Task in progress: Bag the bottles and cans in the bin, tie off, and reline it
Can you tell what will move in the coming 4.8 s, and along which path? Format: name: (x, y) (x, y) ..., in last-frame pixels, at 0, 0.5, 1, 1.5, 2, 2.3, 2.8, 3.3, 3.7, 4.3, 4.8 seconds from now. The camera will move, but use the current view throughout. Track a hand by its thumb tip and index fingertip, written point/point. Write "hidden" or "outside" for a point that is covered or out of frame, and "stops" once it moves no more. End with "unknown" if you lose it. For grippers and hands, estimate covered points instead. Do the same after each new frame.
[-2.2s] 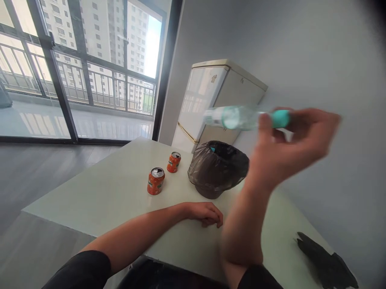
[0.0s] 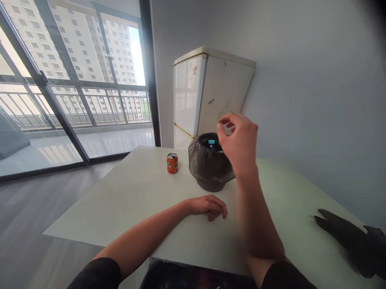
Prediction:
orange soda can: (173, 164) (170, 166) (167, 161) (234, 141) (241, 149) (241, 149) (241, 149) (241, 149) (241, 149) hidden hidden
black trash bag: (209, 160) (209, 160) (209, 160) (209, 160) (225, 155) (223, 147) (231, 131) (238, 137) (250, 140) (227, 141) (227, 146)
right hand: (221, 125)/(217, 125) (167, 165)/(167, 149) (166, 160)/(163, 150) (229, 136)/(230, 129) (238, 133)/(239, 145) (242, 133)/(247, 138) (282, 112)/(278, 127) (296, 109)/(287, 116) (270, 117)/(264, 116) (265, 119)/(270, 110) (269, 122)/(261, 124)

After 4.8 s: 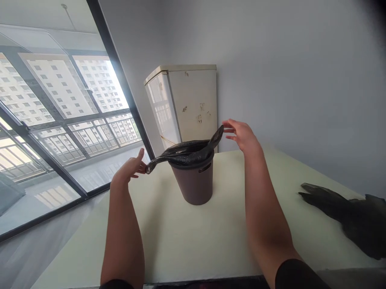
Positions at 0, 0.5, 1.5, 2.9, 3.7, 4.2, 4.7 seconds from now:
black trash bag: (189, 153) (190, 152) (188, 150) (190, 162) stops
left hand: (147, 150)/(147, 168) (172, 166)/(172, 179) (144, 136)/(154, 150) (184, 145)/(183, 149) (185, 149)/(175, 155) (183, 142)/(180, 141) (173, 141)/(180, 144)
right hand: (226, 120)/(223, 123) (215, 152)/(212, 151) (212, 118)/(205, 127) (184, 143)/(189, 147) unknown

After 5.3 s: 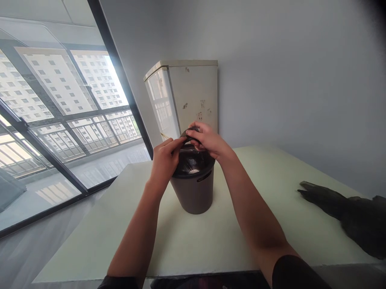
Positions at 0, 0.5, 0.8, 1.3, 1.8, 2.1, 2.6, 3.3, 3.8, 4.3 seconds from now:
left hand: (181, 144)/(189, 140) (176, 145)/(176, 142) (169, 139)/(170, 145) (169, 140)/(180, 140) (186, 144)/(185, 142) (182, 146)/(184, 140) (186, 148)/(189, 145) (183, 141)/(180, 155) (175, 142)/(177, 142) (179, 143)/(178, 139)
right hand: (185, 132)/(190, 133) (188, 130)/(193, 129) (190, 137)/(189, 133) (188, 134)/(190, 140) (182, 140)/(184, 144) (181, 152)/(183, 154) (179, 135)/(187, 139) (180, 156)/(185, 155) (191, 145)/(200, 151) (196, 136)/(207, 145)

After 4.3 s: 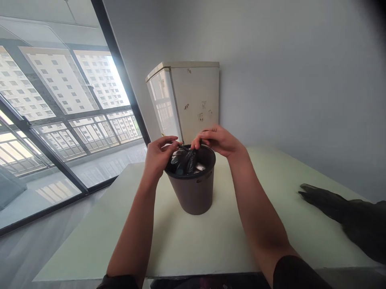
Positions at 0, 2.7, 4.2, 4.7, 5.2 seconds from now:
black trash bag: (188, 161) (261, 151) (260, 174) stops
left hand: (180, 143)/(179, 139) (173, 139)/(178, 140) (179, 141)/(181, 145) (181, 143)/(183, 148) (200, 157)/(198, 146)
right hand: (198, 137)/(209, 145) (308, 108)/(300, 123) (269, 128)/(267, 130) unknown

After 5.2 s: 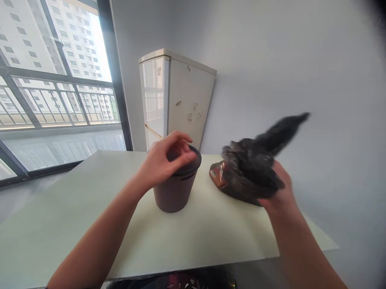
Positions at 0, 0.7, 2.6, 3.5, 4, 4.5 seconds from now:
black trash bag: hidden (185, 138) (205, 182) (174, 153) hidden (189, 157)
left hand: (192, 156)/(192, 145) (172, 129)/(162, 150) (162, 196)/(152, 206) (65, 179)/(88, 186) (110, 120)/(101, 112) (143, 138)/(149, 118)

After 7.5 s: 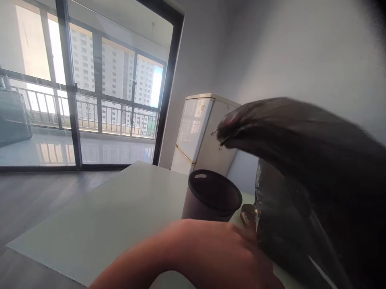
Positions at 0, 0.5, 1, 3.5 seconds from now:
black trash bag: (249, 219) (249, 219) (249, 219) (272, 232)
black trash bag: (308, 177) (242, 211) (209, 212) (206, 208)
left hand: outside (242, 195)/(253, 179) (187, 181)/(186, 188) (191, 201)/(198, 179)

